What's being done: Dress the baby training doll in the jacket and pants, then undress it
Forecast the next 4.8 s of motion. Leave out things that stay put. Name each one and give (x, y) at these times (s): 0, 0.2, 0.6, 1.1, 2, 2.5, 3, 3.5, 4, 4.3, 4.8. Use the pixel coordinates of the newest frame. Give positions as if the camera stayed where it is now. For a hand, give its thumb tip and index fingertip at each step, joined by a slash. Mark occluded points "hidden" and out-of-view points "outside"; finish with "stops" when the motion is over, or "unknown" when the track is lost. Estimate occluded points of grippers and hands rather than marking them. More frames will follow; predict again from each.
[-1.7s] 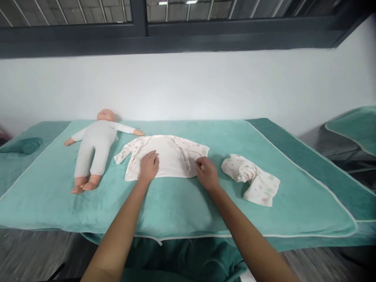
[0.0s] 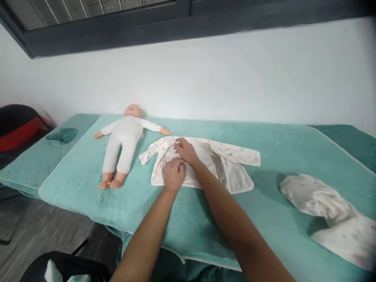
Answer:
left hand: (179, 164)/(185, 164) (179, 163)/(186, 163) (148, 157)/(151, 149) (153, 164)/(159, 159) (149, 159)/(146, 149) (147, 162)/(149, 156) (167, 181)/(167, 176) (152, 177)/(153, 187) (166, 183)/(167, 180) (145, 176)/(145, 177) (160, 179)/(160, 181)
right hand: (175, 143)/(175, 141) (175, 147)/(173, 144) (169, 149)/(171, 139) (174, 145)/(174, 140) (176, 145)/(175, 140) (177, 144)/(176, 138) (179, 141)/(177, 135) (169, 150)/(169, 137) (169, 148)/(167, 145) (168, 149)/(167, 135) (161, 156)/(157, 146)

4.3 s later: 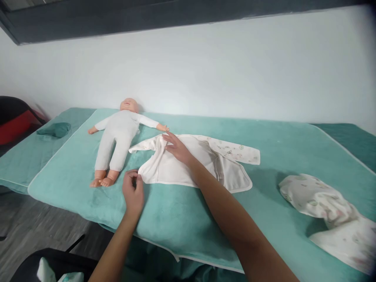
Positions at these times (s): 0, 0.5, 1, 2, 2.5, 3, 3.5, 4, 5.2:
white patterned baby jacket: (190, 161) (189, 160) (187, 159) (188, 157) (190, 158) (191, 158) (191, 160) (190, 160) (198, 163)
left hand: (139, 176)/(139, 176) (154, 178)/(155, 180) (155, 189)/(162, 182) (175, 183)/(175, 180) (168, 185)/(176, 179) (167, 182)/(171, 184) (171, 179)/(170, 180) (170, 179)/(170, 181) (109, 138)/(115, 137)
right hand: (164, 147)/(163, 133) (156, 154)/(153, 144) (200, 151)/(199, 144) (196, 152)/(192, 147) (227, 196)/(215, 186) (226, 186)/(218, 187) (231, 191)/(223, 193) (235, 193)/(225, 195) (122, 111)/(129, 110)

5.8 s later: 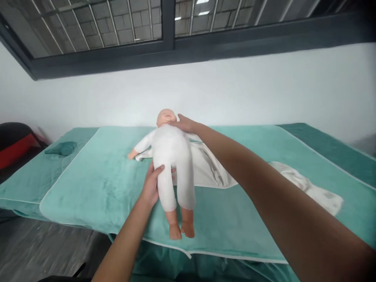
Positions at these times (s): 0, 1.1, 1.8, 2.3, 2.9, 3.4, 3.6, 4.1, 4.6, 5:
baby training doll: (173, 157) (194, 166) (197, 166) (195, 167) (196, 165) (192, 164) (186, 163) stops
white patterned baby jacket: (201, 164) (201, 164) (193, 167) (192, 166) (192, 165) (193, 166) (193, 166) (194, 162) (186, 164) (187, 163)
left hand: (165, 166)/(161, 157) (182, 172)/(182, 169) (155, 151)/(154, 151) (153, 151)/(152, 152) (160, 151)/(161, 151) (166, 148)/(165, 147) (171, 144)/(172, 143) (179, 143)/(178, 141) (137, 158)/(138, 150) (132, 162)/(135, 151)
right hand: (166, 123)/(177, 116) (160, 154)/(161, 152) (164, 146)/(161, 143) (167, 151)/(166, 152) (185, 137)/(181, 135) (205, 144)/(207, 146) (199, 146)/(202, 146) (201, 147)/(202, 147) (202, 146)/(201, 147) (187, 137)/(187, 138)

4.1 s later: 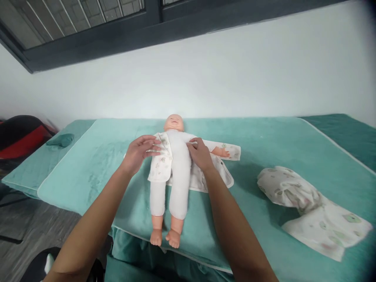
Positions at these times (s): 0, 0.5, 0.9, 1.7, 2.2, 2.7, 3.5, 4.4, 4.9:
baby training doll: (171, 163) (172, 163) (170, 163) (170, 163) (170, 163) (170, 163) (171, 163) (161, 160) (159, 160)
left hand: (154, 141)/(157, 139) (124, 152)/(127, 144) (120, 156)/(124, 145) (124, 151)/(124, 146) (118, 154)/(123, 146) (120, 155)/(125, 155) (194, 142)/(196, 137) (184, 139)/(191, 138) (188, 139)/(188, 136)
right hand: (188, 144)/(190, 144) (189, 143)/(190, 143) (172, 132)/(173, 134) (173, 131)/(168, 130) (165, 135)/(160, 136) (172, 141)/(169, 136) (234, 150)/(235, 143) (224, 141)/(227, 148) (239, 140)/(238, 150)

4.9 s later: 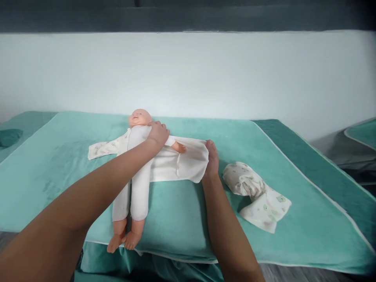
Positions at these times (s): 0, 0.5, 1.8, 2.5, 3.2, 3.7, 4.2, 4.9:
white patterned baby jacket: (159, 157) (147, 153) (131, 157) (141, 156) (127, 164) (125, 165) (124, 166) (129, 160)
right hand: (209, 140)/(208, 149) (170, 168)/(167, 149) (185, 160)/(188, 156) (181, 162)/(181, 160) (160, 194)/(160, 193) (157, 186)/(153, 189) (155, 188)/(150, 191) (157, 153)/(159, 153)

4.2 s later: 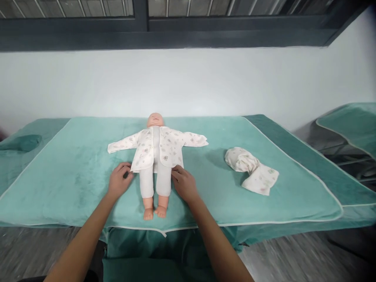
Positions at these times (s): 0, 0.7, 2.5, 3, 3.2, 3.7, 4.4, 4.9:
baby training doll: (156, 155) (156, 155) (138, 169) stops
white patterned baby jacket: (157, 149) (157, 146) (136, 162) stops
white patterned baby pants: (252, 169) hidden (146, 184) (134, 185) (135, 180) (119, 187) (143, 188) (145, 192)
right hand: (172, 174)/(168, 177) (171, 145)/(171, 146) (157, 192)/(161, 187) (136, 180)/(120, 180) (152, 166)/(143, 173) (146, 214)/(153, 206) (147, 158)/(151, 161) (146, 163)/(145, 168)

